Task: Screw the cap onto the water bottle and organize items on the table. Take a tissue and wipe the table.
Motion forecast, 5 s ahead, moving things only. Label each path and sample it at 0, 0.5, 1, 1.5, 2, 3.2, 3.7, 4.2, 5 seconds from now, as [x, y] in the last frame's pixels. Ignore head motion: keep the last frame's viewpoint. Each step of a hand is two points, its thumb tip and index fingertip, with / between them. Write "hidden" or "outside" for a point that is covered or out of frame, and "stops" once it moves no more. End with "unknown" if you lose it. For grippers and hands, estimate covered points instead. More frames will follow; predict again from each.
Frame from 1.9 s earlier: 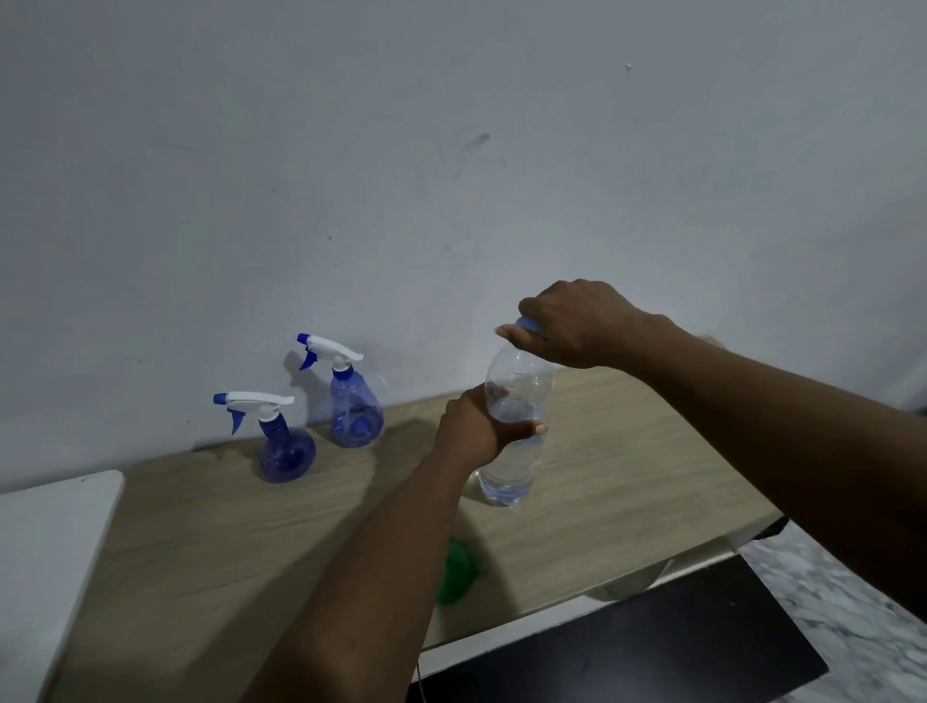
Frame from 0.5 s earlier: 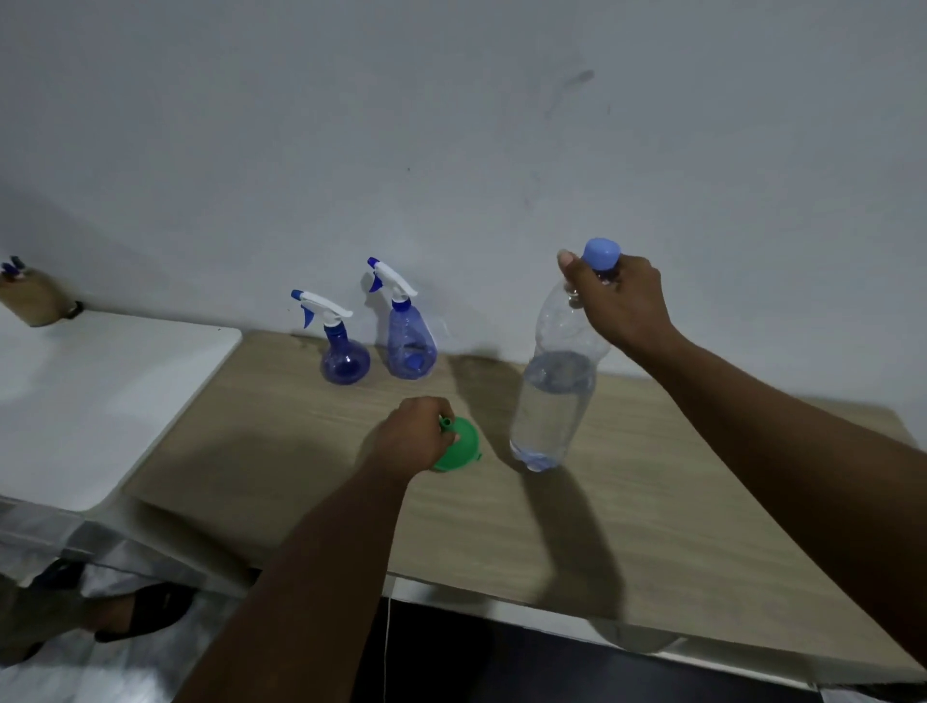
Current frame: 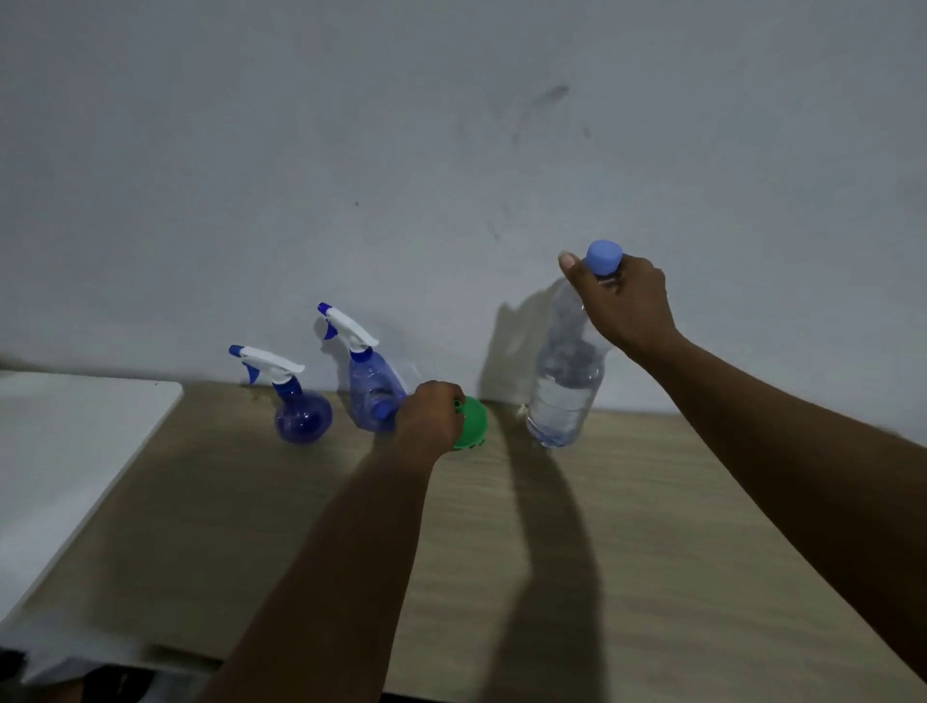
left hand: [459, 412]/[460, 398] [466, 418]/[462, 384] [537, 459]/[542, 449] [797, 614]/[787, 592] outside/[920, 587] outside/[897, 586] [919, 636]/[887, 581] [917, 640]/[887, 580] [916, 501]/[914, 545]
right hand: [570, 253]/[596, 298] [563, 263]/[578, 288] [660, 373]/[674, 391] outside outside outside outside outside outside

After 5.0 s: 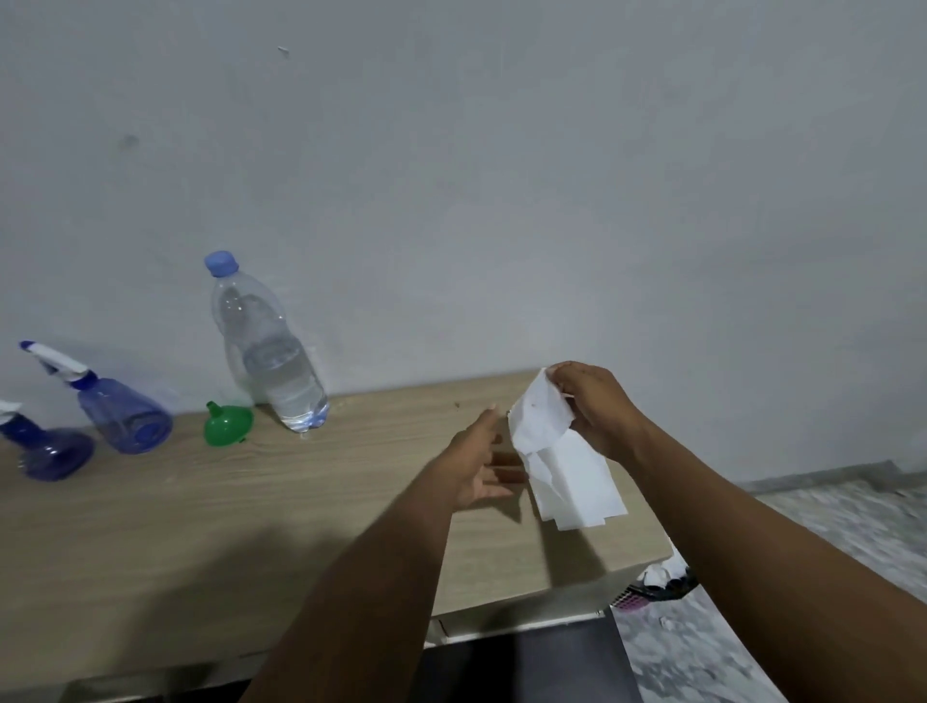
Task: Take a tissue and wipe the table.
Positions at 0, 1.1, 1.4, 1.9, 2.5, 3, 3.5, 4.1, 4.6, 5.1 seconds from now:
white tissue: [539, 415] [261, 537] [154, 566] [69, 576] [41, 583] outside outside outside [29, 503] [141, 483]
left hand: [502, 409]/[517, 442] [273, 499]/[278, 496] [178, 530]/[177, 526] [79, 549]/[113, 535] outside outside outside outside outside outside
right hand: [551, 375]/[539, 382] [322, 474]/[309, 477] [230, 516]/[216, 509] [142, 538]/[128, 503] [78, 552]/[82, 536] outside [33, 478]/[27, 474] [6, 539]/[33, 506] outside/[23, 503] [114, 508]/[160, 470]

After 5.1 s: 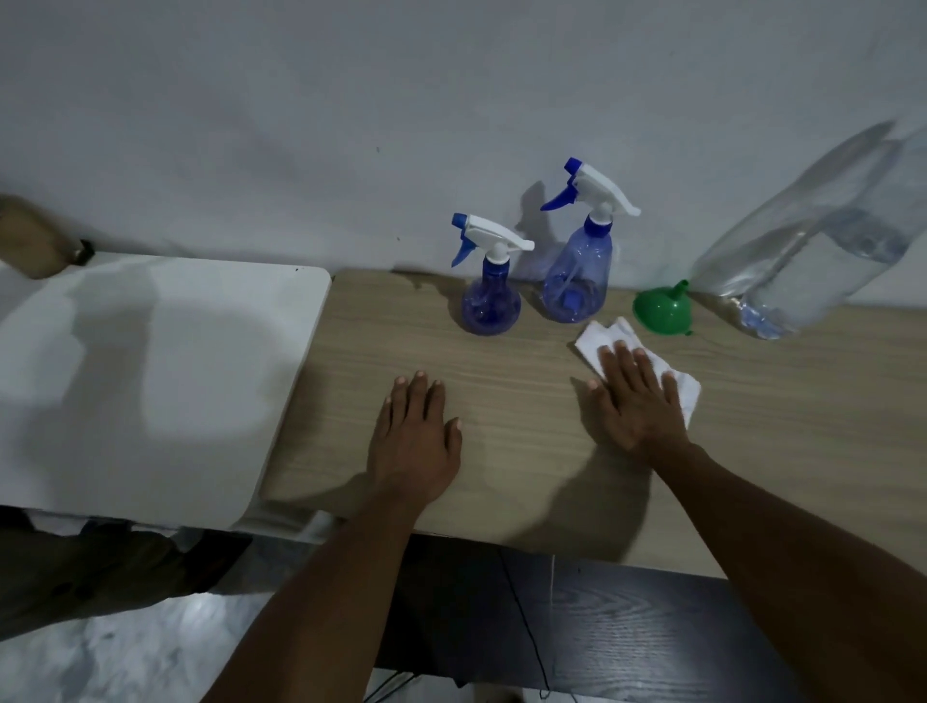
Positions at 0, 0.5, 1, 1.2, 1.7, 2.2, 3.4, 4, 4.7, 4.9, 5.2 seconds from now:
white tissue: [634, 365] [586, 422] [532, 488] [600, 502] [833, 557] [659, 533] outside outside hidden outside outside
left hand: [453, 421]/[435, 386] [423, 470]/[417, 442] [425, 516]/[415, 483] [489, 548]/[477, 506] [520, 576]/[498, 522] [472, 581]/[461, 536] [914, 672]/[900, 566] outside outside outside outside
right hand: [598, 387]/[608, 349] [515, 414]/[569, 396] [518, 567]/[503, 494] [579, 582]/[565, 502] [750, 560]/[798, 520] [580, 542]/[633, 508] outside outside unknown

